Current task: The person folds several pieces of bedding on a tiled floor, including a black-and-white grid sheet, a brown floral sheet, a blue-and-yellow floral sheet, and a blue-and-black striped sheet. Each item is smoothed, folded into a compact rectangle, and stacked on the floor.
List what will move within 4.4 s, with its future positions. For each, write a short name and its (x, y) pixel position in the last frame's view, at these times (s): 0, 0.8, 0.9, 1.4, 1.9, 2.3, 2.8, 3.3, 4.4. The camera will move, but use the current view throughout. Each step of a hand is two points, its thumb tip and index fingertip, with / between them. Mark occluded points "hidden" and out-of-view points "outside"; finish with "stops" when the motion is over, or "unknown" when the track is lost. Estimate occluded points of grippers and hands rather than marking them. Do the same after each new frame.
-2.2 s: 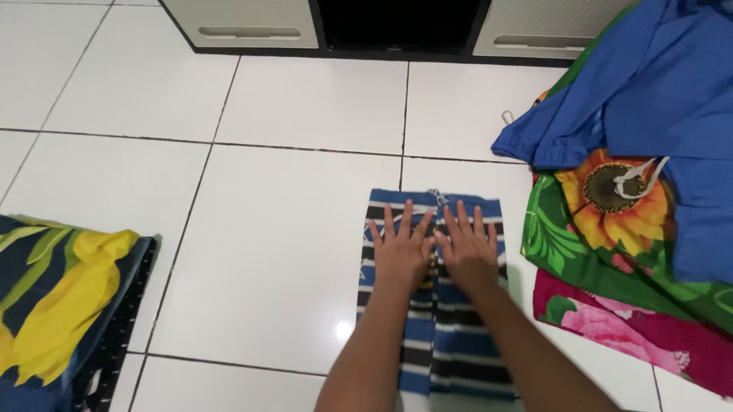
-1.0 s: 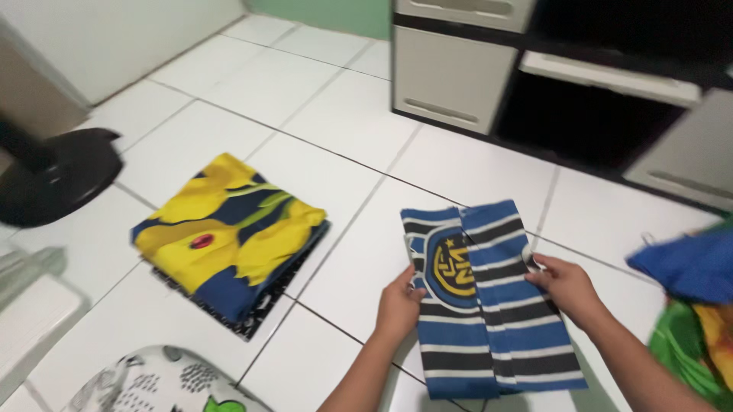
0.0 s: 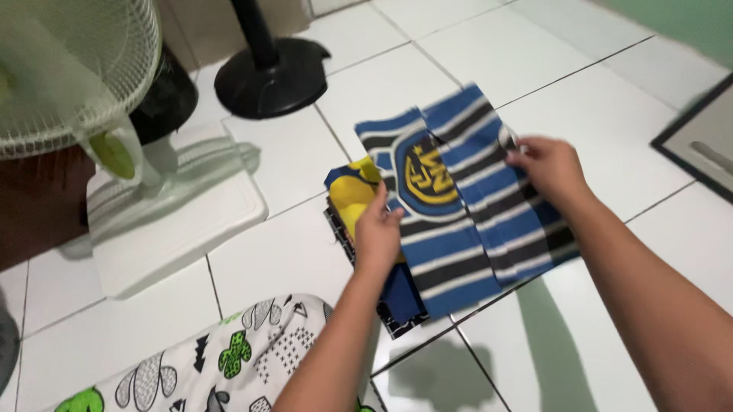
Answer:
blue, black and white striped pillowcase: (460, 204) (421, 209) (525, 297) stops
left hand: (401, 213)/(383, 186) (387, 213)/(359, 199) (412, 215)/(384, 199) (699, 324)/(661, 274) outside unknown
right hand: (510, 161)/(517, 146) (497, 202)/(506, 199) (514, 211)/(521, 207) outside unknown

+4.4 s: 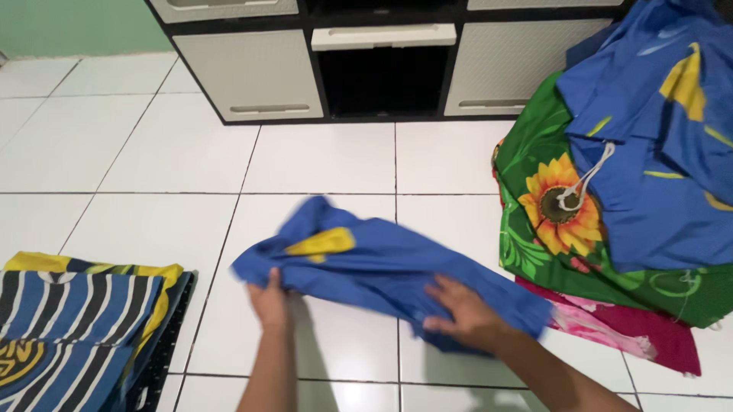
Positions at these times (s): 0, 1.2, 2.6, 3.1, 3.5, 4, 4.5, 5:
blue bolster cover with yellow tulips and drawstrings: (384, 272) (397, 278) (470, 301) (468, 299) (447, 300) (457, 308) (444, 290) (433, 298)
left hand: (274, 269)/(263, 265) (390, 299)/(386, 278) (310, 255)/(300, 241) (325, 251)/(324, 251) (346, 296)/(341, 292) (330, 318)/(322, 315) (323, 306)/(312, 243) (340, 269)/(340, 246)
right hand: (430, 325)/(428, 287) (507, 278)/(508, 273) (501, 256)/(509, 234) (397, 336)/(384, 317) (389, 339)/(382, 302) (436, 301)/(446, 274) (409, 284)/(414, 231) (557, 265)/(588, 245)

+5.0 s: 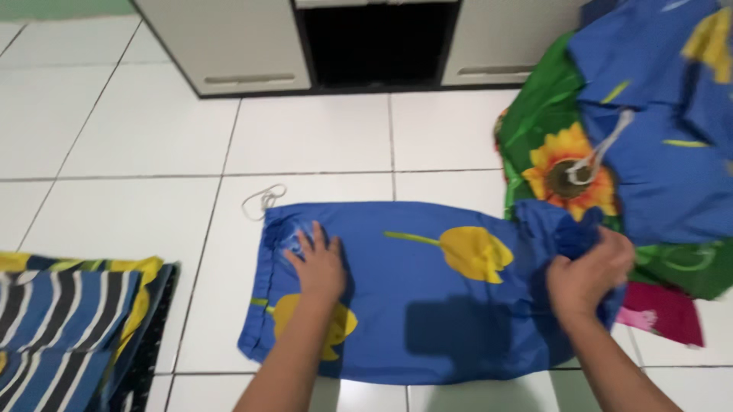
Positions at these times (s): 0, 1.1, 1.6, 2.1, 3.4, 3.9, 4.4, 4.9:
blue bolster cover with yellow tulips and drawstrings: (435, 292) (382, 297) (391, 296) (367, 283) (376, 284) (386, 290) (393, 272) (396, 247)
left hand: (335, 262)/(334, 237) (374, 256)/(365, 230) (378, 265)/(385, 258) (273, 248)/(270, 232) (281, 314)/(264, 273) (390, 299)/(384, 293) (367, 172)/(355, 166) (337, 139)/(324, 139)
right hand: (566, 254)/(601, 233) (434, 330)/(432, 323) (496, 245)/(486, 223) (460, 233)/(466, 217) (427, 285)/(440, 249) (457, 234)/(462, 215) (476, 192)/(482, 198) (484, 155)/(499, 148)

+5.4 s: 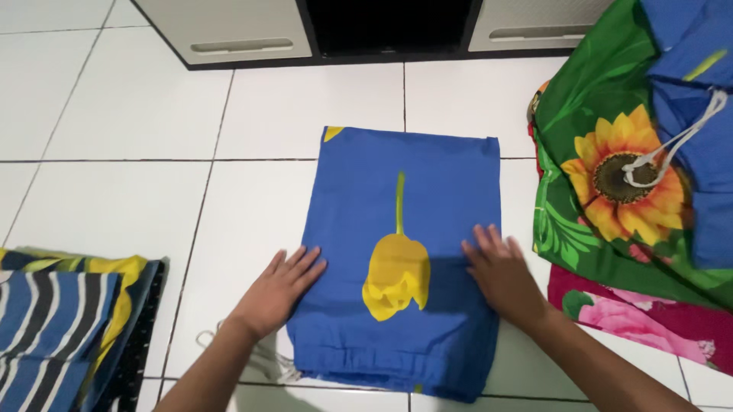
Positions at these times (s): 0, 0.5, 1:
blue bolster cover with yellow tulips and drawstrings: (401, 261) (395, 271) (414, 268)
left hand: (308, 297)/(328, 265) (292, 394)/(292, 358) (264, 372)/(272, 357)
right hand: (467, 275)/(460, 248) (360, 378)/(343, 362) (326, 353)/(326, 345)

